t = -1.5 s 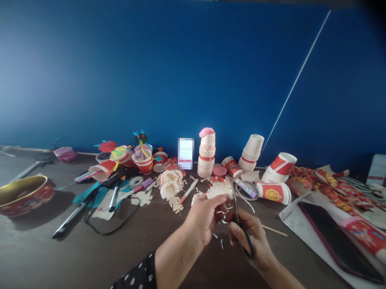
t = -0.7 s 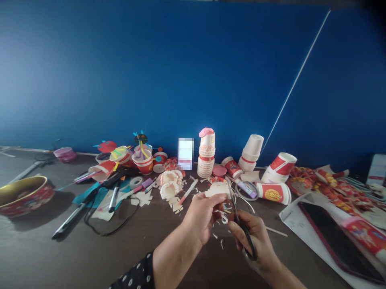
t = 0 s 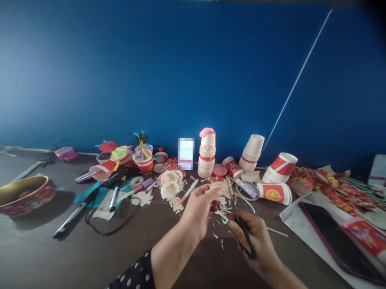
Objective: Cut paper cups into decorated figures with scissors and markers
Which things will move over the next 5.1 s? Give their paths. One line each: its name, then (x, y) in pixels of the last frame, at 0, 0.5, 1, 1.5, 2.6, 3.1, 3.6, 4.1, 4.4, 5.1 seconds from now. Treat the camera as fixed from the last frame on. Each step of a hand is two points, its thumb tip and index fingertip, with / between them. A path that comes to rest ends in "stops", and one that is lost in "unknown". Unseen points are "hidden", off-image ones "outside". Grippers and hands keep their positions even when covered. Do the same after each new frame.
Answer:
white paper figure cutout: (219, 188) (221, 191) (223, 196) (225, 207) (238, 208) (236, 207) (240, 202) (223, 201) (221, 202) (231, 209)
left hand: (224, 189)/(221, 192) (225, 190)/(220, 194) (227, 194)/(223, 195) (227, 194)/(224, 197) (228, 200)/(224, 202) (229, 197)/(224, 200) (229, 195)/(223, 198) (221, 190)/(216, 189) (220, 189)/(216, 190) (229, 192)/(224, 196)

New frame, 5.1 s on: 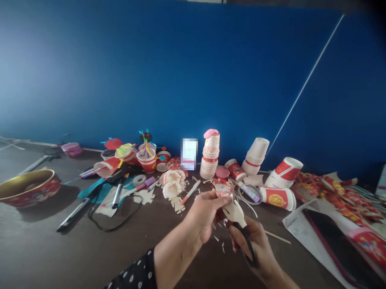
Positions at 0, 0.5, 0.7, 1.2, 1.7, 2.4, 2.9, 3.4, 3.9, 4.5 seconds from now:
black-handled scissors: (242, 230) (245, 231) (245, 231) (244, 230) (244, 230) (246, 233) (245, 232) (239, 226) (238, 225) (230, 226)
white paper figure cutout: (235, 213) (239, 214) (240, 214) (239, 213) (238, 212) (235, 214) (232, 214) (224, 213) (213, 212) (222, 196)
left hand: (233, 195)/(227, 199) (237, 197)/(230, 202) (237, 198)/(231, 202) (235, 198)/(231, 201) (233, 199)/(230, 201) (232, 200)/(229, 201) (231, 200)/(228, 200) (225, 201)/(224, 200) (220, 200)/(218, 198) (217, 189)/(212, 187)
right hand: (228, 226)/(228, 232) (229, 226)/(231, 233) (230, 226)/(232, 235) (230, 224)/(232, 239) (230, 224)/(233, 238) (229, 227)/(232, 238) (229, 228)/(228, 235) (228, 229)/(233, 244) (228, 225)/(233, 243) (226, 229)/(229, 219)

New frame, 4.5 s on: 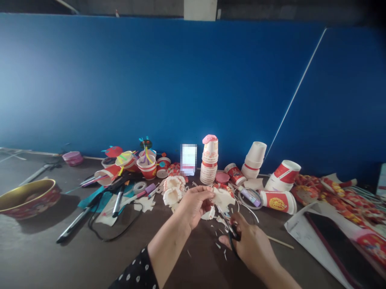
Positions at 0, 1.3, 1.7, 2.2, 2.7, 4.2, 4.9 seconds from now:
black-handled scissors: (231, 231) (226, 236) (227, 237) (235, 242) stops
white paper figure cutout: (222, 201) (218, 191) (219, 192) (232, 203) (231, 211) (229, 215) (207, 196)
left hand: (217, 194)/(211, 192) (218, 198)/(214, 199) (217, 198)/(215, 199) (229, 207)/(227, 209) (234, 207)/(232, 208) (229, 206)/(224, 210) (209, 188)/(206, 190)
right hand: (227, 235)/(230, 224) (234, 245)/(221, 229) (232, 242)/(224, 234) (240, 208)/(236, 211) (235, 213)/(235, 224) (239, 209)/(237, 216) (253, 201)/(251, 203)

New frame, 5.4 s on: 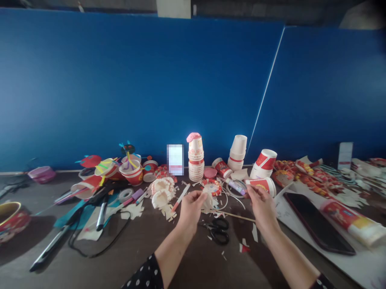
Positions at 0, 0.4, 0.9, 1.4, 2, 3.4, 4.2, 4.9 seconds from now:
white paper figure cutout: (207, 197) (215, 212) (213, 213) (212, 211) (212, 211) (214, 216) (215, 215) (217, 214)
thin white tape roll: (236, 189) (236, 189) (235, 190) (235, 188) (234, 182) (233, 202) (236, 200) (245, 195)
left hand: (208, 193)/(208, 198) (215, 205)/(218, 206) (214, 204)/(215, 206) (214, 204)/(214, 205) (213, 205)/(210, 201) (226, 215)/(224, 208) (222, 211)/(227, 211) (217, 206)/(220, 203)
right hand: (248, 186)/(245, 186) (244, 199)/(235, 193) (240, 198)/(233, 195) (239, 194)/(236, 192) (244, 188)/(243, 187) (234, 197)/(234, 198) (231, 197)/(223, 195) (231, 198)/(231, 196)

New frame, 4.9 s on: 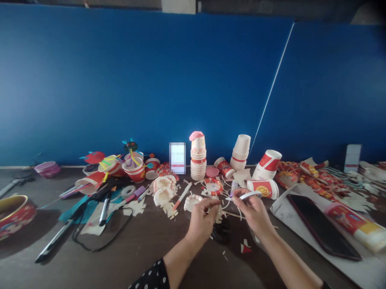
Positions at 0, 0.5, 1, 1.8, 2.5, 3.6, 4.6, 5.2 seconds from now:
white paper figure cutout: (219, 214) (222, 220) (222, 221) (223, 222) (220, 223) (221, 226) (223, 216) (217, 223)
thin white tape roll: (249, 196) (245, 201) (245, 201) (246, 201) (245, 204) (244, 208) (251, 203) (248, 202)
left hand: (219, 206)/(222, 203) (226, 207)/(222, 205) (227, 210)/(224, 208) (227, 207)/(226, 210) (222, 205)/(223, 208) (221, 207)/(220, 213) (220, 200)/(220, 206) (225, 203)/(223, 208)
right hand: (233, 198)/(233, 197) (227, 205)/(227, 199) (228, 205)/(227, 200) (228, 206)/(227, 201) (227, 206)/(225, 207) (225, 209)/(224, 214) (232, 202)/(228, 202) (233, 203)/(229, 199)

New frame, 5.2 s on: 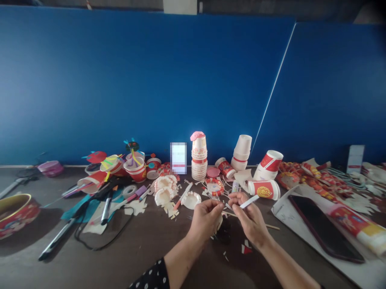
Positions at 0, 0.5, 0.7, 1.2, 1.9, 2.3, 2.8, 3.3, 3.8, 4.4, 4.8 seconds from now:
white paper figure cutout: (218, 223) (221, 230) (221, 233) (222, 231) (219, 214) (218, 211) (218, 211) (222, 215) (225, 219) stops
thin white tape roll: (249, 202) (246, 203) (244, 204) (241, 205) (243, 200) (245, 204) (237, 212) hidden hidden hidden hidden
left hand: (226, 203)/(224, 208) (234, 212)/(229, 218) (235, 213)/(229, 220) (234, 212)/(227, 221) (222, 204)/(220, 199) (219, 201)/(216, 202) (219, 200)/(216, 205) (223, 203)/(220, 206) (219, 206)/(222, 206) (223, 209)/(224, 211) (222, 212)/(221, 216)
right hand: (234, 204)/(230, 199) (234, 203)/(227, 200) (233, 203)/(226, 199) (234, 200)/(230, 198) (232, 201)/(235, 214) (231, 207)/(239, 221) (236, 213)/(239, 221) (224, 206)/(221, 208) (225, 209)/(223, 212) (227, 210)/(224, 215) (226, 212)/(223, 216)

